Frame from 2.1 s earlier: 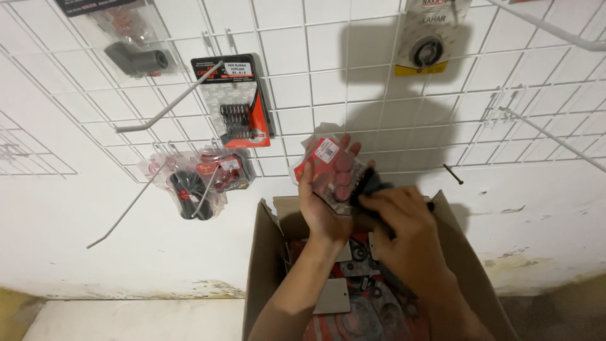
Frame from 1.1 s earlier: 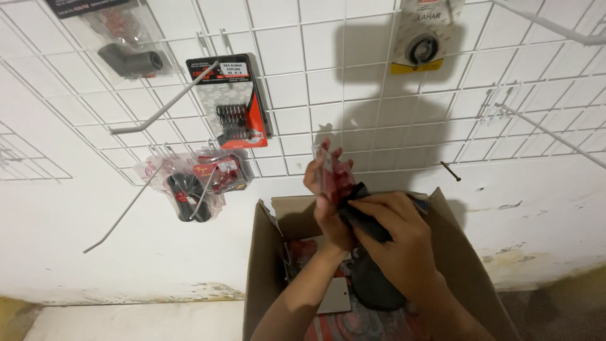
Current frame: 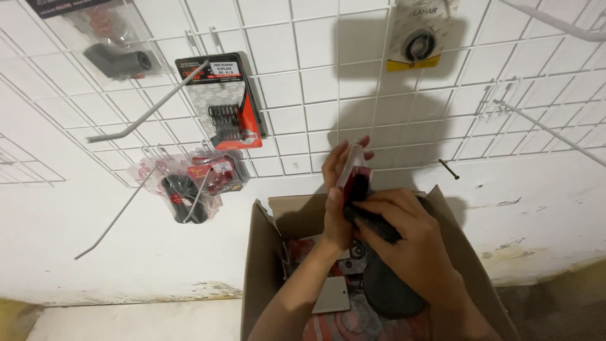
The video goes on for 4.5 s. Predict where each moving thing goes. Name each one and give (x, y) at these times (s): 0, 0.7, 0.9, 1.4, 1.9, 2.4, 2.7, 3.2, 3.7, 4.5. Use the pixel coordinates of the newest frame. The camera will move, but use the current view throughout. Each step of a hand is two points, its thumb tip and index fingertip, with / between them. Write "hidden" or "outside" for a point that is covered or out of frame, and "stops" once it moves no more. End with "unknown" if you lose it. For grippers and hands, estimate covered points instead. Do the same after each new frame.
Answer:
red blister pack of rollers: (356, 173) (372, 181) (363, 175) (363, 177) (365, 185) (353, 179) (339, 175) (347, 178) (350, 180) (340, 178)
dark gray cloth: (383, 256) (393, 223) (390, 245) (386, 233) (392, 223) (388, 217) (379, 223) (389, 211) (392, 210) (382, 245)
left hand: (338, 191)/(356, 144) (353, 181)/(381, 156) (342, 170)/(373, 149) (347, 163)/(379, 150) (352, 170)/(377, 164) (343, 150)/(350, 159) (324, 155)/(355, 143) (333, 147)/(359, 143) (334, 162)/(358, 162) (305, 153)/(354, 142)
right hand: (362, 229)/(362, 207) (385, 195)/(384, 178) (366, 218)/(360, 204) (370, 207)/(370, 189) (382, 198)/(381, 179) (388, 183)/(393, 169) (371, 206)/(353, 194) (385, 195)/(372, 190) (393, 208)/(379, 188) (372, 229)/(359, 209)

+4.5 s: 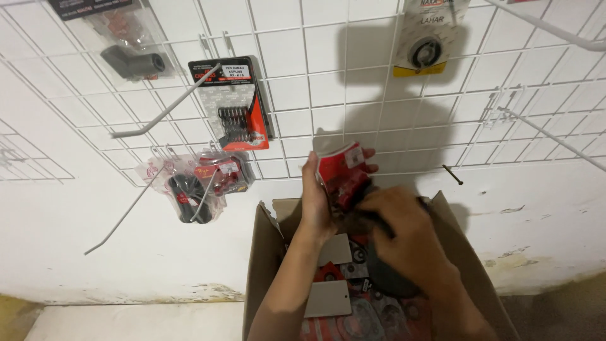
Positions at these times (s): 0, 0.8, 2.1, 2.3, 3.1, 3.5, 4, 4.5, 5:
red blister pack of rollers: (344, 178) (373, 177) (367, 195) (372, 201) (368, 199) (369, 201) (367, 202) (375, 194) (364, 193)
dark gray cloth: (385, 244) (379, 218) (387, 226) (395, 215) (399, 214) (393, 218) (389, 227) (403, 212) (401, 219)
left hand: (310, 153)/(359, 143) (353, 145)/(387, 154) (342, 179)/(361, 163) (360, 173)/(393, 174) (368, 162)/(384, 169) (365, 174)/(390, 173) (366, 168)/(378, 166) (379, 174)/(391, 164) (361, 171)/(357, 205)
right hand: (375, 228)/(363, 208) (377, 207)/(360, 196) (384, 197)/(384, 186) (395, 195)/(395, 182) (393, 195)/(393, 180) (393, 210)/(389, 185) (382, 198)/(378, 189) (403, 181)/(404, 172) (393, 187)/(402, 175)

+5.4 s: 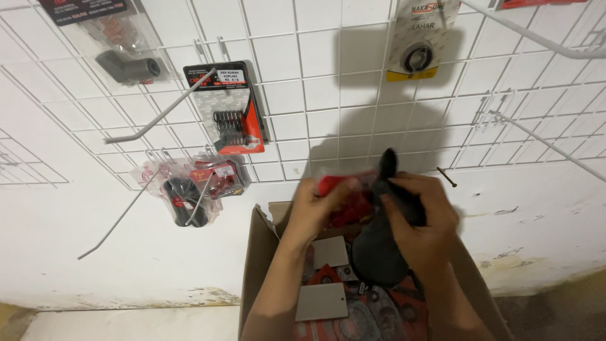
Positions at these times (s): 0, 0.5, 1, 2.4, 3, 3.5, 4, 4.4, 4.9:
red blister pack of rollers: (348, 197) (344, 193) (333, 182) (354, 168) (359, 185) (356, 159) (355, 157) (369, 165) (383, 167)
dark gray cloth: (386, 227) (385, 237) (383, 241) (382, 229) (406, 231) (374, 239) (368, 238) (386, 223) (383, 236)
left hand: (356, 183)/(346, 201) (348, 175)/(344, 195) (322, 163)/(322, 180) (346, 159)/(346, 154) (356, 197)/(356, 185) (352, 173)/(348, 167) (355, 171)/(351, 164) (367, 173)/(361, 171) (375, 186)/(388, 187)
right hand: (380, 194)/(391, 184) (381, 204)/(389, 190) (368, 204)/(371, 191) (387, 186)/(407, 184) (397, 192)/(414, 190) (369, 195)/(391, 195) (362, 198)/(382, 195) (388, 186)/(404, 180) (377, 196)/(383, 188)

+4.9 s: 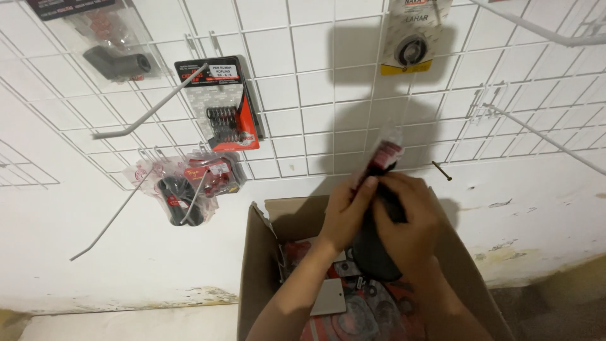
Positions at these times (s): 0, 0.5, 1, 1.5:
red blister pack of rollers: (379, 161) (379, 155) (360, 163) (372, 195)
dark gray cloth: (379, 230) (382, 228) (400, 216) (402, 212)
left hand: (371, 180)/(383, 181) (352, 174)/(369, 172) (344, 163)/(343, 201) (368, 186)/(346, 217)
right hand: (373, 191)/(379, 182) (370, 187)/(378, 176) (392, 177)/(398, 167) (392, 180)/(392, 173)

